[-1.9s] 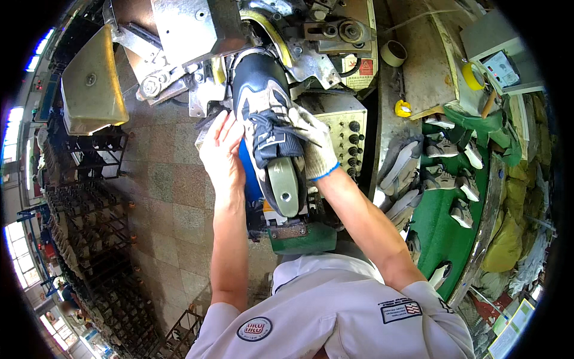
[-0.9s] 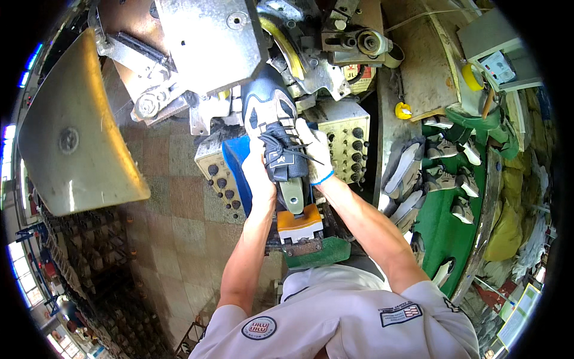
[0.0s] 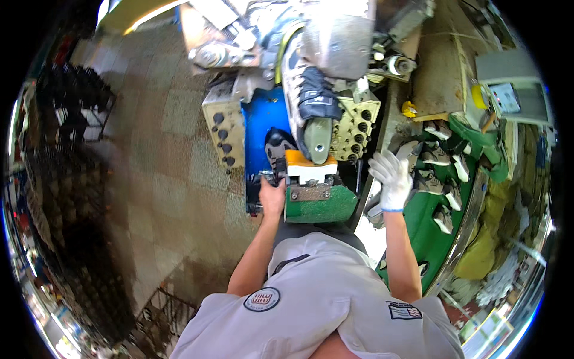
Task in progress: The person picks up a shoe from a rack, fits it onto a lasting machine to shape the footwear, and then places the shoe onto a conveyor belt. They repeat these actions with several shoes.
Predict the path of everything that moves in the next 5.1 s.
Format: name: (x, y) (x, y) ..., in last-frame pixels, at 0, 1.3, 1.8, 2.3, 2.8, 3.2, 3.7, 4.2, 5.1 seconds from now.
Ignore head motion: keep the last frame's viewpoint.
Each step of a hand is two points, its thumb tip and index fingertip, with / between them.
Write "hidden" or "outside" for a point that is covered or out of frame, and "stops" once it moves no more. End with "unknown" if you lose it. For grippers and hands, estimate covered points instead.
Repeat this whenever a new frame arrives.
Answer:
grey and black sneaker: (279, 154) (394, 208) (425, 219) (420, 236) hidden hidden hidden hidden hidden
grey and black sneaker: (429, 182) (429, 182) (429, 182) (429, 182) (424, 184) (445, 188) (358, 145) (303, 94) (291, 95)
left hand: (279, 177)/(262, 173) (389, 170)/(395, 166) (437, 209)/(431, 198) (421, 222)/(412, 212) (385, 215)/(380, 211) (392, 178)/(384, 173) (329, 108)/(326, 106) (260, 80)/(255, 66) (272, 94)/(283, 97)
right hand: (401, 163)/(383, 150) (379, 223)/(416, 186) (412, 231)/(444, 215) (412, 249)/(428, 242) (422, 183)/(419, 193) (440, 198)/(434, 186) (386, 145)/(369, 131) (336, 88)/(324, 77) (318, 83)/(305, 84)

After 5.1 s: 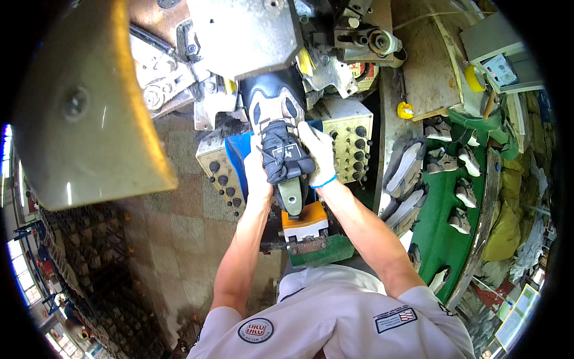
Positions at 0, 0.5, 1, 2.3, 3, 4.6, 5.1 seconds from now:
grey and black sneaker: hidden hidden (273, 200) (444, 249) (432, 265) hidden hidden
grey and black sneaker: (280, 139) (280, 145) (292, 133) stops
grey and black sneaker: (459, 220) (459, 220) (459, 220) hidden (457, 224) (283, 145) (279, 141)
left hand: (261, 143)/(273, 141) (254, 140)/(269, 146) (292, 210)/(287, 212) (434, 223)/(428, 207) (389, 232)/(385, 225) (239, 129)/(236, 117) (252, 141)/(274, 140)
right hand: (303, 124)/(291, 127) (304, 117)/(290, 128) (397, 185)/(386, 174) (452, 222)/(442, 204) (456, 217)/(451, 219) (305, 128)/(294, 114) (302, 125)/(291, 124)

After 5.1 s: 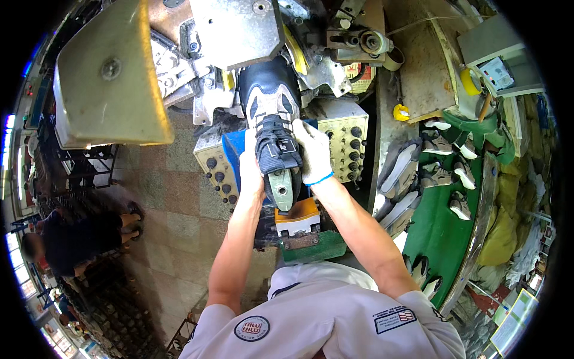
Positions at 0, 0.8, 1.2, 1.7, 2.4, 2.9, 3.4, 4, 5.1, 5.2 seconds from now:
grey and black sneaker: hidden hidden (283, 179) (272, 205) (381, 237) (420, 252) (416, 253) (416, 253) hidden hidden
grey and black sneaker: (274, 135) (273, 141) (277, 147) (277, 147) (277, 147) hidden hidden hidden hidden hidden
grey and black sneaker: (436, 176) (436, 176) (436, 176) (436, 176) (436, 176) (436, 176) (438, 184) (359, 183) (275, 133) (274, 133)
left hand: (248, 136)/(270, 136) (248, 132)/(267, 135) (282, 193)/(269, 191) (276, 217)/(266, 208) (384, 225)/(382, 207) (402, 230)/(400, 218) (373, 221)/(370, 213) (331, 151)/(331, 150) (249, 139)/(269, 136) (247, 140)/(268, 137)
right hand: (297, 121)/(286, 121) (297, 114)/(285, 119) (382, 168)/(369, 157) (375, 185)/(370, 171) (420, 218)/(408, 190) (437, 222)/(436, 228) (439, 186)/(436, 183) (386, 180)/(371, 171) (299, 124)/(289, 116) (297, 124)/(287, 116)

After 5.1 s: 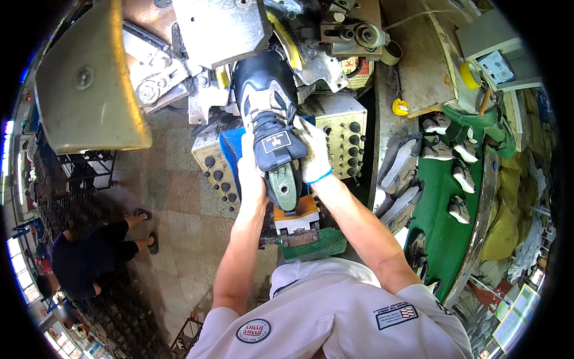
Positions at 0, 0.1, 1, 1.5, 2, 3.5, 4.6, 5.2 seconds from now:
grey and black sneaker: hidden hidden hidden hidden hidden hidden (263, 204) (364, 233)
grey and black sneaker: (271, 130) (270, 130) (270, 139) (272, 145) (266, 130) (273, 138) (266, 154) (266, 154)
left hand: (244, 138)/(265, 134) (243, 138)/(264, 134) (247, 135)/(265, 136) (251, 138)/(263, 134) (246, 136)/(262, 139) (248, 136)/(263, 141) (269, 219)/(253, 209) (347, 221)/(345, 195)
right hand: (294, 120)/(284, 113) (293, 121)/(283, 113) (291, 118)/(279, 120) (293, 117)/(283, 120) (295, 116)/(284, 114) (296, 115)/(284, 121) (361, 183)/(358, 166) (398, 195)/(376, 175)

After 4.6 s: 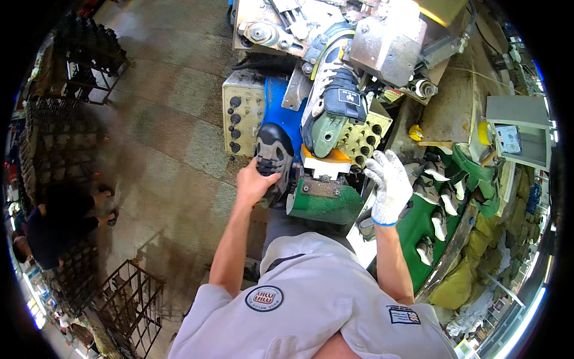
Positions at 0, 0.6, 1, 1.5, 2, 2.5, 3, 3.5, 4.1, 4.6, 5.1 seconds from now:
grey and black sneaker: (273, 160) (377, 202) (407, 235) (395, 252) stops
grey and black sneaker: (425, 250) (425, 250) (425, 250) (425, 250) (435, 248) (408, 180) (350, 100) (335, 88) (334, 87) stops
left hand: (275, 176)/(260, 162) (384, 184)/(377, 167) (419, 219)/(412, 214) (384, 212)/(379, 205) (397, 208)/(393, 203) (393, 138)/(391, 138) (304, 76)/(299, 64) (302, 84)/(315, 89) (302, 87)/(315, 89) (302, 88)/(310, 93) (289, 110)/(285, 108)
right hand: (389, 164)/(387, 152) (421, 181)/(407, 160) (438, 226)/(434, 217) (425, 245)/(415, 250) (428, 256)/(429, 246) (417, 185)/(404, 166) (371, 104)/(359, 89) (351, 89)/(343, 81) (349, 89)/(339, 84) (350, 87)/(336, 92) (373, 115)/(357, 113)

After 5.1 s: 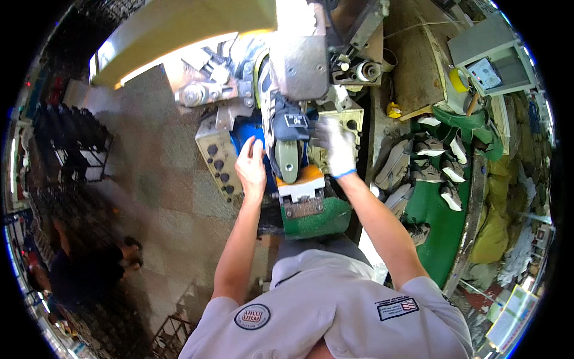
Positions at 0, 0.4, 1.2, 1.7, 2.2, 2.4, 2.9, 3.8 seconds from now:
grey and black sneaker: hidden (284, 179) (317, 245) (459, 219) (448, 244) (436, 259) (438, 260) hidden
grey and black sneaker: (426, 171) (426, 171) (426, 171) (426, 171) (426, 171) (426, 171) (422, 179) (304, 141)
left hand: (261, 144)/(258, 142) (297, 201)/(277, 187) (268, 247)/(277, 219) (437, 174)/(430, 178) (439, 213)/(432, 208) (420, 217)/(414, 212) (383, 205)/(378, 204) (269, 125)/(263, 115)
right hand: (336, 121)/(324, 123) (392, 181)/(388, 177) (364, 179)/(315, 162) (438, 203)/(433, 170) (446, 223)/(441, 214) (436, 232)/(432, 238) (427, 181)/(426, 180) (333, 131)/(320, 120)

